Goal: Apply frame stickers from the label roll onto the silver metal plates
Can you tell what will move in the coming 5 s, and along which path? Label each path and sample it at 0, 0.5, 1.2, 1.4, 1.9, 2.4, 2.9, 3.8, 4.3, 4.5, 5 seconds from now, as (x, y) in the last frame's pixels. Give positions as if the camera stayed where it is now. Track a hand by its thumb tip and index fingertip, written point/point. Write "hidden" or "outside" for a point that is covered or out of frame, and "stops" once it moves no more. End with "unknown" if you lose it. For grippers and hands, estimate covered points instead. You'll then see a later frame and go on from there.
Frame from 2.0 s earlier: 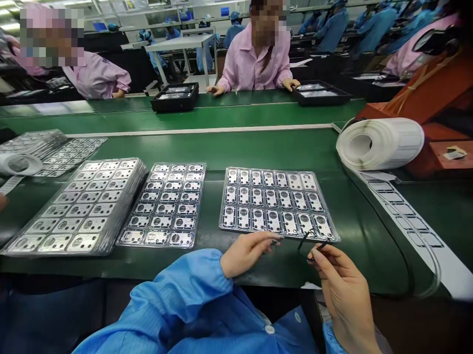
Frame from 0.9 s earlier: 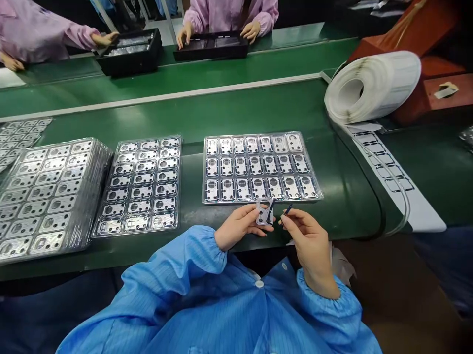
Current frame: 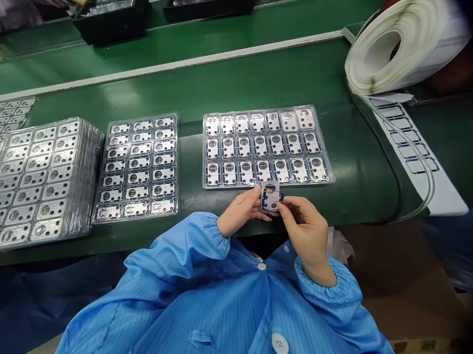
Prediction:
left hand: (262, 184)/(276, 192) (263, 185)/(277, 192) (277, 206)/(276, 192) (277, 206)/(277, 193) (276, 206)/(277, 193) (275, 204)/(274, 192) (276, 204)/(273, 191) (277, 209)/(273, 190) stops
right hand: (281, 205)/(279, 202) (281, 205)/(278, 202) (281, 204)/(278, 202) (282, 205)/(278, 202) (282, 204)/(277, 201) (281, 205)/(277, 199) (280, 207)/(275, 198) (289, 216)/(273, 201) stops

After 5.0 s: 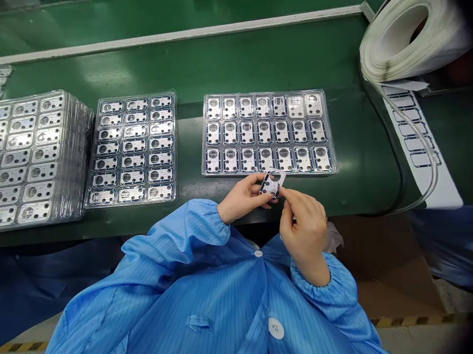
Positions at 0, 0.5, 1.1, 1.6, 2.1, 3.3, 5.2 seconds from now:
silver metal plate: (272, 184) (272, 182) (272, 184) (271, 186) (269, 189) (250, 225) (218, 246)
black frame sticker: (272, 185) (272, 183) (272, 185) (271, 187) (269, 190) (250, 227) (218, 248)
left hand: (281, 197)/(274, 180) (280, 196)/(271, 182) (280, 198)/(271, 184) (283, 198)/(272, 185) (280, 201)/(272, 185) (254, 198)/(251, 205) (210, 222)/(219, 225)
right hand: (289, 204)/(276, 189) (288, 207)/(274, 189) (297, 193)/(293, 178) (277, 185)/(276, 186) (281, 178)/(274, 184) unknown

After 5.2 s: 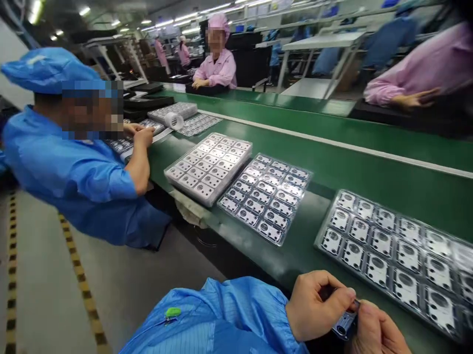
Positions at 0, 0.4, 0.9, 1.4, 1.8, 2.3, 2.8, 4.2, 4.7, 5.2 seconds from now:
silver metal plate: (344, 320) (349, 310) (381, 325) (402, 316) (409, 317) (410, 321) (392, 314) (446, 227) stops
black frame sticker: (344, 322) (352, 312) (389, 328) (421, 322) (429, 323) (431, 327) (411, 319) hidden hidden hidden
left hand: (355, 291)/(347, 301) (355, 289)/(358, 297) (403, 308)/(393, 307) (437, 310)/(413, 313) (437, 309)/(416, 311) (445, 315)/(425, 307) (418, 297)/(408, 307) (398, 279)/(369, 293) outside outside

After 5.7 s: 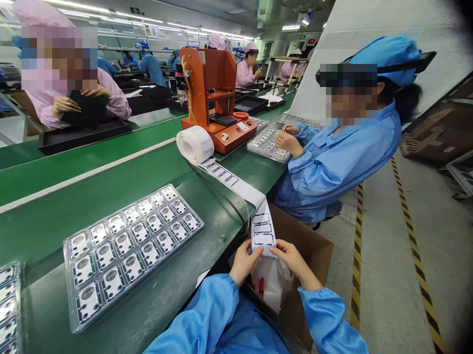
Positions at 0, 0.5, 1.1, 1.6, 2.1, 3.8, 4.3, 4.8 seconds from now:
silver metal plate: (157, 200) (157, 200) (157, 200) (157, 200) (157, 200) hidden (160, 210) (168, 273)
black frame sticker: (263, 239) (271, 254) (267, 245) (266, 247) (265, 245) hidden (198, 240) (179, 262)
white label roll strip: (259, 206) (260, 213) (258, 210) (257, 209) (257, 208) (232, 189) stops
left hand: (266, 248)/(258, 241) (274, 257)/(269, 251) (267, 254)/(261, 245) (264, 253)/(264, 248) (265, 252)/(263, 252) (175, 201)/(165, 193) (163, 210)/(167, 207) (162, 274)/(169, 269)
right hand: (269, 246)/(266, 245) (283, 239)/(285, 224) (278, 246)/(279, 255) (272, 242)/(270, 240) (277, 241)/(279, 252) unknown

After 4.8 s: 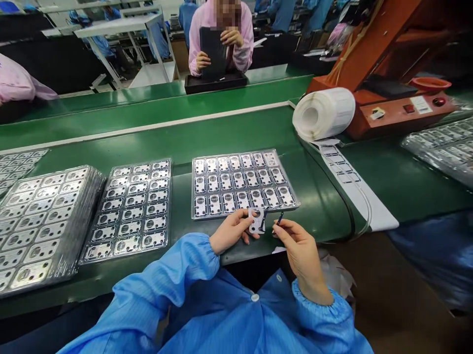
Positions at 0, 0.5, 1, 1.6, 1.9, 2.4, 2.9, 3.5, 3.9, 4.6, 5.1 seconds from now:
black frame sticker: (272, 218) (261, 221) (260, 222) (259, 222) (260, 221) (260, 221) (260, 221) (259, 221) (259, 221) (255, 217) (256, 216)
left hand: (259, 218)/(257, 217) (250, 210)/(258, 219) (250, 209)/(260, 218) (255, 214)/(258, 220) (261, 226)/(258, 219) stops
right hand: (276, 227)/(274, 223) (264, 228)/(265, 224) (264, 229)/(264, 226) (264, 228)/(264, 225) (264, 228)/(264, 225) (264, 228)/(264, 225) (263, 228)/(264, 225) (262, 229)/(261, 224) (264, 228)/(261, 224) (270, 236)/(257, 222) (272, 236)/(258, 221)

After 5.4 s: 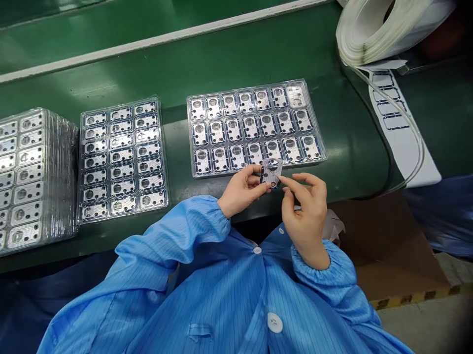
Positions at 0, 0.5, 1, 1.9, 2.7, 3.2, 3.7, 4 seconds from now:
silver metal plate: (271, 173) (273, 176) (273, 176) (273, 187) (271, 190) (265, 195) (267, 195) (257, 181)
black frame sticker: (271, 174) (273, 177) (273, 177) (273, 189) (271, 192) (265, 198) (267, 197) (258, 183)
left hand: (273, 186)/(268, 174) (273, 187)/(269, 176) (278, 190)/(270, 176) (279, 183)/(270, 181) (272, 173)/(271, 182) (275, 176)/(269, 185) (276, 182)/(272, 184) (270, 162)/(260, 163)
right hand: (291, 191)/(278, 179) (292, 189)/(281, 175) (284, 182)/(278, 181) (280, 182)/(280, 188) (278, 185)/(278, 193) (272, 184)/(272, 194) (274, 179)/(272, 195) (303, 173)/(291, 175)

